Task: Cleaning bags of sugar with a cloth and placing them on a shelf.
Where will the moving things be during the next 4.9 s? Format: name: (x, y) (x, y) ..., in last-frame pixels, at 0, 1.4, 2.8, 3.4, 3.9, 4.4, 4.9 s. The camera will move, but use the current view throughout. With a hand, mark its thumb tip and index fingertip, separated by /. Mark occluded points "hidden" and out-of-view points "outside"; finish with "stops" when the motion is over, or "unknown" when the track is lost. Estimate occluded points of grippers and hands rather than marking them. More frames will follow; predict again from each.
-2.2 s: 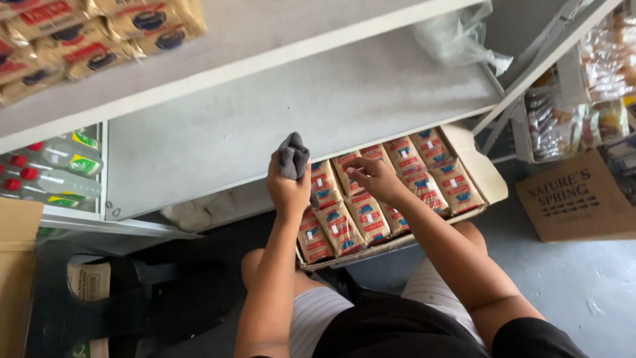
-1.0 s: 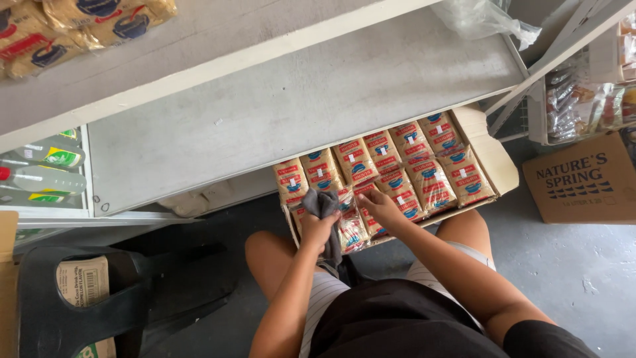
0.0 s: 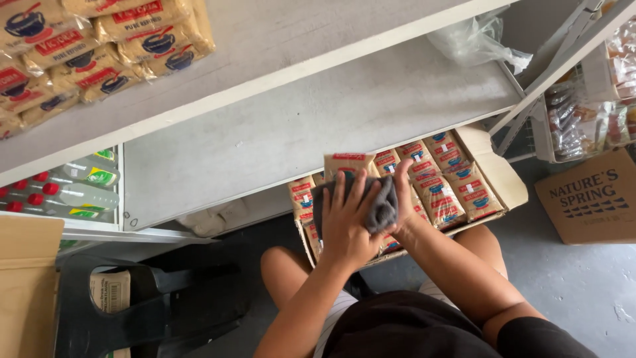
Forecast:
dark gray cloth: (370, 204) (378, 222) (142, 47) (186, 17) (198, 30) (202, 22) (198, 17)
small bag of brown sugar: (351, 184) (368, 181) (292, 83) outside outside outside outside
left hand: (392, 224)/(377, 183) (399, 250)/(379, 198) (202, 46)/(174, 31) (202, 34)/outside (208, 42)/outside (214, 35)/outside (214, 34)/outside
right hand: (413, 161)/(350, 169) (356, 172)/(336, 163) (327, 110)/(317, 98) outside outside outside outside

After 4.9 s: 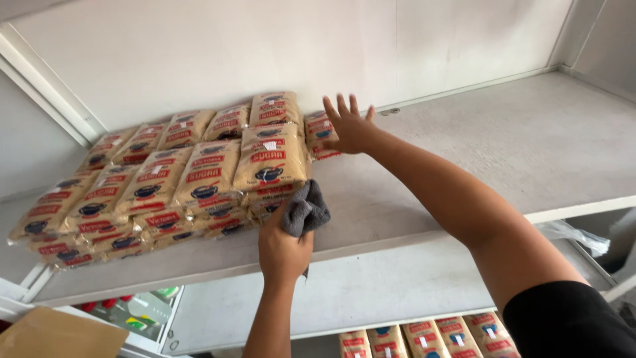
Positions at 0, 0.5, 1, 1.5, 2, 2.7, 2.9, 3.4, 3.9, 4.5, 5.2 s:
dark gray cloth: (305, 210) (298, 263) outside outside outside (405, 344) (417, 356) outside outside (366, 324) outside
small bag of brown sugar: (387, 343) (387, 343) (387, 343) (387, 343) outside outside outside (416, 356) outside outside (419, 336)
left hand: (312, 219)/(302, 193) (319, 252)/(307, 243) outside outside outside outside/(402, 324) outside/(412, 338) outside outside (378, 342)/(361, 310) outside
right hand: (319, 148)/(324, 102) (377, 285)/(379, 263) outside (388, 354)/(393, 350) outside (451, 343)/(395, 338) (466, 341)/(401, 332) (491, 336)/(415, 309) (442, 337)/(403, 323) (436, 339)/(386, 329) (455, 323)/(398, 307)

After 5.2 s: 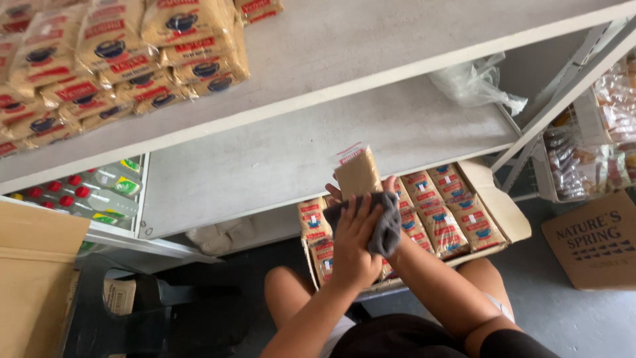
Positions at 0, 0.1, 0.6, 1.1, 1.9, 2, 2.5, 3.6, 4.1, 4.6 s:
dark gray cloth: (378, 221) (383, 232) (327, 194) (268, 146) (241, 59) (242, 59) (247, 58) (236, 53) (245, 143) (323, 215)
small bag of brown sugar: (360, 184) (365, 183) (357, 149) (316, 101) (274, 31) (275, 32) (272, 17) (293, 42) stops
left hand: (380, 237)/(379, 206) (386, 246)/(385, 216) (355, 199)/(331, 178) (302, 139)/(285, 127) (258, 59)/(237, 51) (259, 59)/(237, 51) (262, 62)/(241, 56) (254, 59)/(231, 47) (276, 134)/(255, 128) (331, 215)/(316, 209)
right hand: (395, 175)/(346, 170) (400, 173)/(351, 166) (395, 157)/(371, 129) (343, 98)/(342, 71) (280, 14)/outside (272, 20)/(279, 1) (270, 53)/(258, 46) (339, 108)/(331, 107) (353, 196)/(350, 200) (339, 211)/(337, 211)

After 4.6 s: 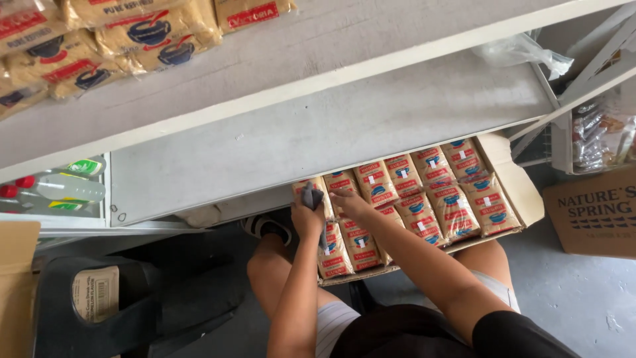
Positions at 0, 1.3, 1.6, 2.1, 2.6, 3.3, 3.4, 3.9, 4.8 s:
dark gray cloth: (311, 198) (371, 187) (374, 198) (388, 241) (356, 240) (389, 199) (394, 209) (409, 270) (249, 68)
small bag of brown sugar: (343, 192) (372, 210) (368, 205) (369, 184) (380, 207) (395, 232) (395, 234) (399, 183) outside
left hand: (321, 199)/(303, 191) (388, 201)/(376, 165) (385, 212)/(383, 178) (396, 259)/(397, 226) (362, 245)/(344, 211) (404, 214)/(399, 172) (411, 226)/(411, 184) (402, 275)/(408, 242) (263, 76)/(228, 46)
right hand: (330, 194)/(328, 191) (398, 184)/(362, 183) (420, 176)/(360, 181) (452, 164)/(376, 150) (426, 172)/(356, 169) (378, 192)/(335, 178) (378, 184)/(326, 180) (388, 158)/(361, 155) outside

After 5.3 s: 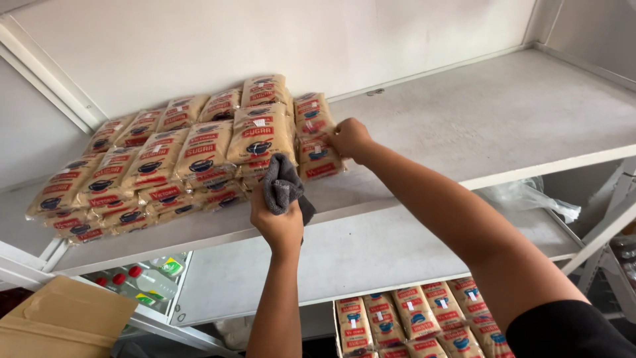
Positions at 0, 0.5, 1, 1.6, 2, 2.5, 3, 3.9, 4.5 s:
dark gray cloth: (284, 187) (286, 188) (286, 188) (314, 276) (373, 340) outside (382, 356) (363, 294) (358, 322)
small bag of brown sugar: (319, 149) (313, 153) (331, 198) stops
small bag of brown sugar: (414, 312) (414, 312) (414, 312) (414, 312) (414, 312) (414, 312) (405, 314) (389, 320) (395, 305)
left hand: (290, 189)/(277, 182) (290, 191)/(277, 182) (291, 192)/(277, 182) (325, 264)/(316, 256) (377, 341)/(371, 325) outside/(384, 347) outside/(380, 341) (370, 300)/(356, 280) (371, 320)/(367, 309)
right hand: (323, 136)/(331, 136) (317, 179)/(311, 137) (317, 177)/(311, 137) (364, 243)/(368, 228) (394, 334)/(389, 322) (405, 319)/(422, 297) (405, 323)/(418, 315) (419, 305)/(383, 310) (436, 306)/(403, 286)

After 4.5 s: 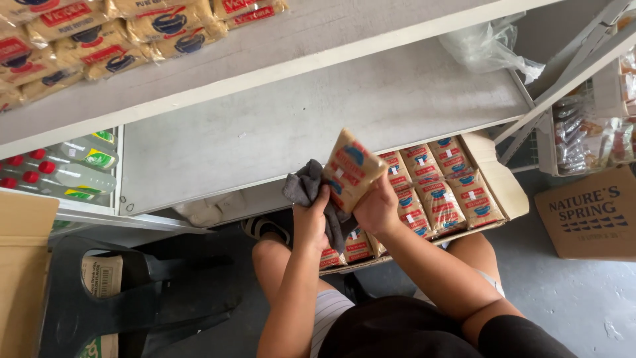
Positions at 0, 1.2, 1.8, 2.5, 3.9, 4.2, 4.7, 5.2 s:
dark gray cloth: (308, 189) (383, 206) (293, 180) (299, 178) (363, 223) (289, 181) (268, 175) (248, 121)
small bag of brown sugar: (351, 170) (348, 171) (330, 174) (347, 201) (350, 175) (346, 172) (300, 173) (315, 107)
left hand: (322, 187)/(318, 176) (393, 227)/(388, 188) (311, 182)/(315, 160) (332, 178)/(317, 162) (366, 241)/(363, 205) (306, 188)/(298, 188) (301, 174)/(282, 150) (287, 127)/(263, 117)
right hand: (391, 168)/(358, 150) (399, 159)/(347, 156) (344, 214)/(327, 161) (382, 158)/(334, 171) (401, 146)/(346, 141) (400, 146)/(354, 121) (337, 160)/(338, 117) (331, 95)/(330, 65)

